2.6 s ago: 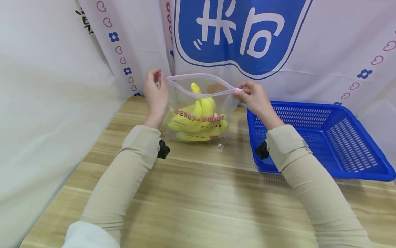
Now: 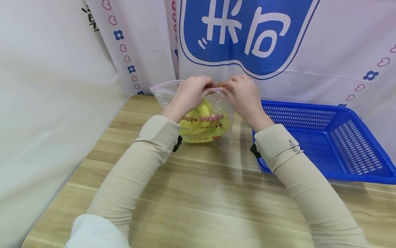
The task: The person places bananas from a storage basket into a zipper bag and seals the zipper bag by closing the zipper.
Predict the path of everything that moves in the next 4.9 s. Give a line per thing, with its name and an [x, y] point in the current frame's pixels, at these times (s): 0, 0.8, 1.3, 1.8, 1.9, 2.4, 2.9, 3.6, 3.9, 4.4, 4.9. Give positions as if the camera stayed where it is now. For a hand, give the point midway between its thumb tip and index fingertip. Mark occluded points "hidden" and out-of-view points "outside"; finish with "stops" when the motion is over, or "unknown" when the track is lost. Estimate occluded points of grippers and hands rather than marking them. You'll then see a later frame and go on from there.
clear zipper bag with pink print: [199, 115] [199, 115] [200, 116] [201, 115] [200, 115] [202, 116] [202, 117] [205, 116] [209, 115] stops
bunch of yellow bananas: [201, 123] [201, 123] [202, 123] [202, 122] [202, 122] [204, 123] [204, 123] [205, 122] [208, 122] [206, 121] [208, 118]
left hand: [210, 91] [205, 91] [206, 93] [199, 92] [199, 92] [194, 92] [195, 91] [189, 89] [174, 86] [169, 85] [178, 95]
right hand: [216, 87] [222, 89] [215, 92] [216, 92] [217, 92] [219, 92] [219, 92] [224, 90] [230, 90] [232, 91] [239, 97]

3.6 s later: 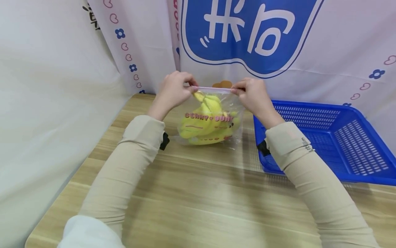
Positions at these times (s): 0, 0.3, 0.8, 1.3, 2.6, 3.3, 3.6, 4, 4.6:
clear zipper bag with pink print: [207, 116] [211, 115] [209, 114] [211, 112] [212, 109] [206, 109] [197, 114] [184, 114] [179, 118]
bunch of yellow bananas: [207, 122] [210, 122] [208, 120] [210, 118] [211, 115] [205, 114] [195, 117] [182, 117] [175, 120]
left hand: [191, 88] [175, 85] [171, 84] [179, 94] [184, 110] [179, 106] [174, 106] [157, 104] [151, 106]
right hand: [226, 89] [233, 89] [235, 90] [241, 96] [234, 116] [226, 116] [214, 118] [203, 119] [195, 123]

